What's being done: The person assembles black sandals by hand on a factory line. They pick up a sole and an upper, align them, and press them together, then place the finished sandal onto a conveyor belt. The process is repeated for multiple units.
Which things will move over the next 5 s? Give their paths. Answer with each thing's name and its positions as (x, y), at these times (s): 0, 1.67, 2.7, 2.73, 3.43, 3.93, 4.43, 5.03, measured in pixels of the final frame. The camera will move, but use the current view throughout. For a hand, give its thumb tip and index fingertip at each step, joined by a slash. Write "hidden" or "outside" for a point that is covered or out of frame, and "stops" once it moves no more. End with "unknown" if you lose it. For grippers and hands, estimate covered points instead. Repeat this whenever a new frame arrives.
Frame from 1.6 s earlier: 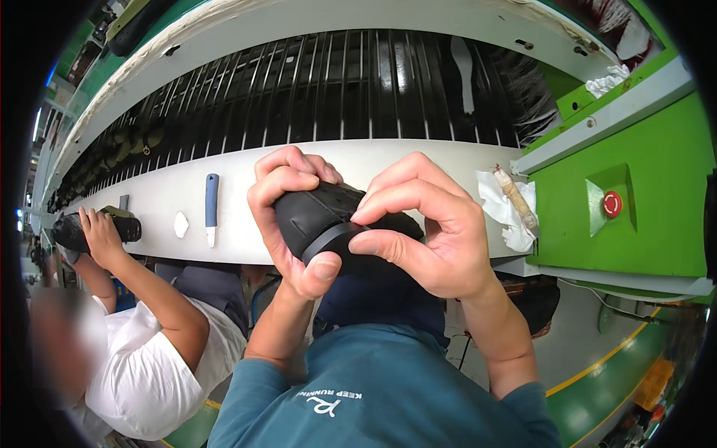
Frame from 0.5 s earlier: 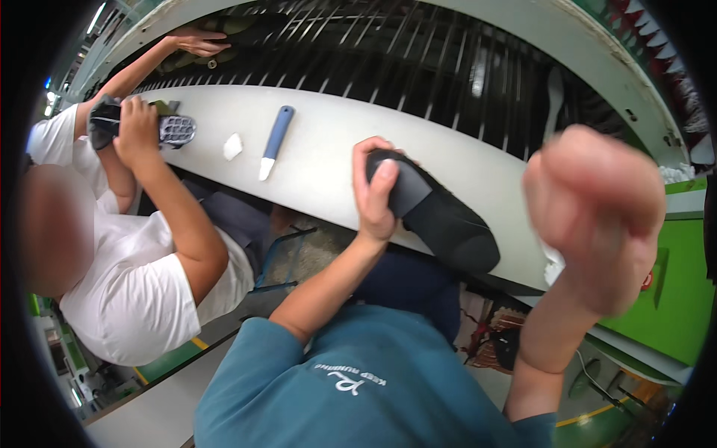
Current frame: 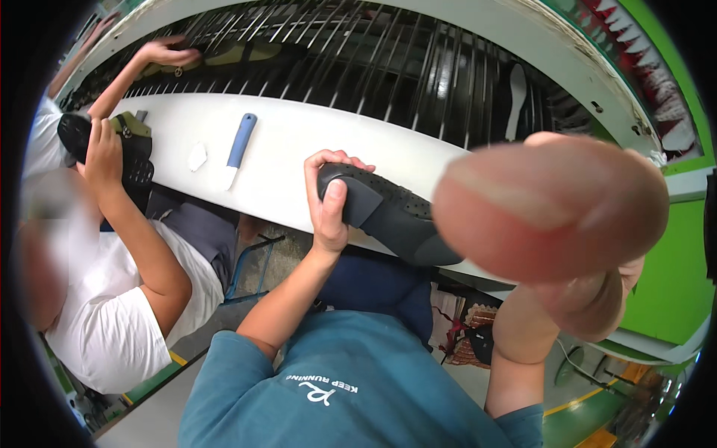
black sandal with sole on green last: (387, 213) (397, 221) (393, 206) (391, 207) (391, 203) (392, 201) (391, 203) (357, 211)
left hand: (340, 184)/(337, 155) (351, 191)/(350, 163) (355, 206)/(358, 192) (357, 209)/(360, 193) (361, 212)/(360, 194) (358, 210)/(358, 193) (357, 209)/(359, 193) (366, 216)/(367, 193)
right hand: (567, 268)/(520, 204) (442, 217)/(438, 186) (431, 220)/(442, 211) (433, 221)/(443, 212) (439, 218)/(448, 207) (434, 220)/(446, 206) (433, 220)/(446, 207) unknown

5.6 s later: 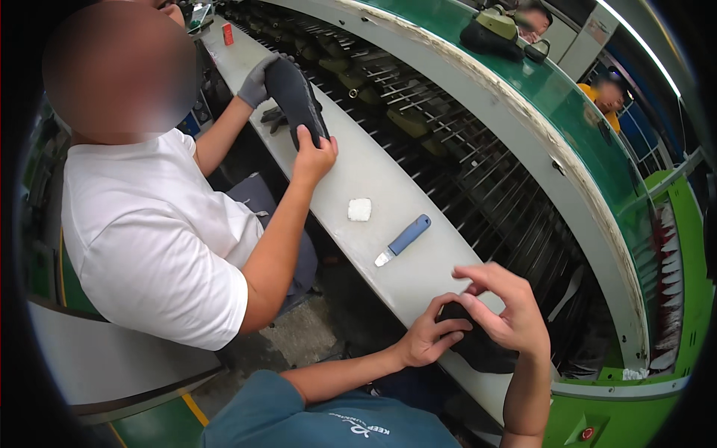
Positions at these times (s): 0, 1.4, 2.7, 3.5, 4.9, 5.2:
black sandal with sole on green last: (479, 339) (492, 345) (493, 348) (490, 346) (486, 356) (491, 352)
left hand: (459, 336)/(470, 326) (476, 327)/(485, 324) (480, 330)/(481, 312) (480, 345)/(475, 318) (487, 372)/(506, 336) (487, 364)/(504, 336)
right hand: (471, 301)/(459, 271) (495, 364)/(512, 359) (494, 370)/(512, 361) (495, 364)/(503, 363) (505, 367)/(514, 366) (506, 366)/(514, 367)

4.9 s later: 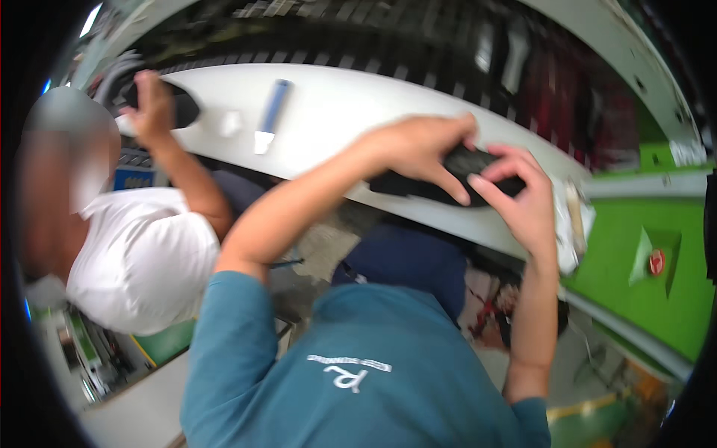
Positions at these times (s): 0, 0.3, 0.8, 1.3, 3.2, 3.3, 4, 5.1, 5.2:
black sandal with sole on green last: (446, 179) (445, 171) (449, 175) (458, 173) (461, 167) (461, 168) (475, 166) (498, 165) (497, 165)
left hand: (462, 199)/(467, 143) (452, 189)/(456, 143) (457, 189)/(457, 142) (456, 186)/(457, 143) (416, 169)/(423, 146) (417, 170)/(424, 147) (456, 171)/(447, 152) (477, 179)/(477, 153) (477, 178)/(475, 153)
right hand: (479, 184)/(494, 179) (477, 183)/(494, 180) (477, 180)/(489, 180) (489, 178)/(492, 153) (464, 175)/(488, 177) (465, 175)/(487, 177) (490, 183)/(503, 182) (506, 184)/(523, 182) (515, 189)/(527, 184)

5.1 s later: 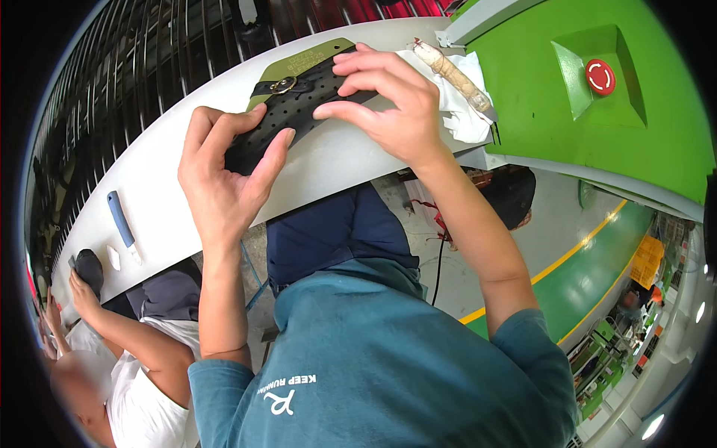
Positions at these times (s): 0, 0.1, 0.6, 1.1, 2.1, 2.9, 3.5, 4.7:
black sandal with sole on green last: (297, 101) (296, 102) (299, 101) (257, 123) (297, 116) (201, 144) (249, 74) (126, 194)
left hand: (284, 136)/(260, 114) (284, 134)/(258, 115) (289, 136)/(255, 120) (227, 189)/(186, 150) (222, 132)/(259, 17) unknown
right hand: (328, 106)/(344, 90) (344, 102)/(348, 88) (355, 97)/(368, 81) (325, 132)/(344, 36) (255, 84)/(254, 49) (358, 22)/(331, 1) (320, 81)/outside outside

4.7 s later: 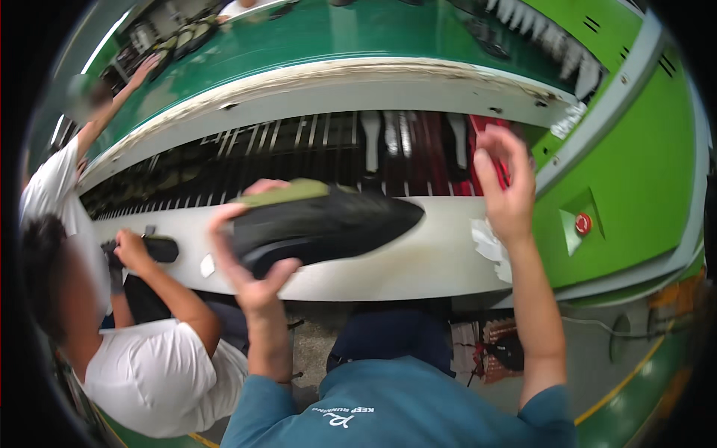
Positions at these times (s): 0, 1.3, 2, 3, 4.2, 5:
black sandal with sole on green last: (319, 226) (278, 31) stops
black sandal upper with grey underside: (371, 146) (371, 146) (349, 147) hidden (396, 218) (391, 221)
black ribbed sole: (490, 39) hidden (483, 126) (413, 233) (481, 230) (428, 267)
left hand: (302, 262)/(241, 200) (174, 99)/(152, 91) (344, 157)/(347, 147) (321, 179)/(444, 185) (416, 205)/(405, 185) (407, 221)/(414, 196)
right hand: (478, 154)/(490, 131) (512, 33)/(533, 45) (455, 197)/(472, 175) (413, 307)/(400, 307) (487, 244)/(479, 232) (440, 284)/(437, 283)

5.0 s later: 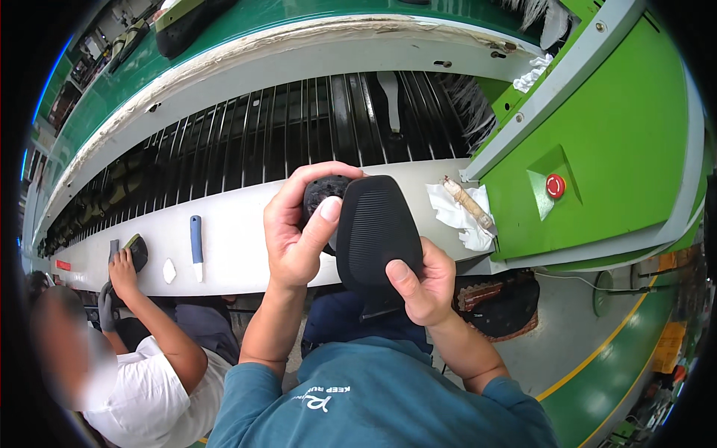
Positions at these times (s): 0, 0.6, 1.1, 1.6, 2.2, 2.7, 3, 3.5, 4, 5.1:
black sandal upper with grey underside: (325, 202) (336, 197) (349, 183) (336, 200) (348, 201) (346, 201) (346, 201) (345, 204) (346, 209) (344, 234)
black ribbed sole: (378, 244) (378, 243) (368, 244) (375, 245) (361, 256) (359, 254) (358, 253) (360, 256) (359, 261) (362, 281)
left hand: (337, 202)/(346, 172) (337, 189)/(359, 171) (339, 184)/(363, 152) (306, 206)/(357, 167) (349, 235)/(359, 174) (345, 229)/(357, 177) (339, 228)/(357, 177) (339, 229)/(356, 182) (344, 233)/(356, 186) (343, 251)/(366, 211)
right hand: (388, 265)/(387, 264) (387, 257)/(391, 265) (379, 255)/(379, 256) (386, 255)/(400, 269) (370, 267)/(381, 273) (369, 264)/(379, 273) (367, 264)/(378, 272) (368, 265)/(379, 272) (367, 270)/(377, 274) (372, 285)/(384, 287)

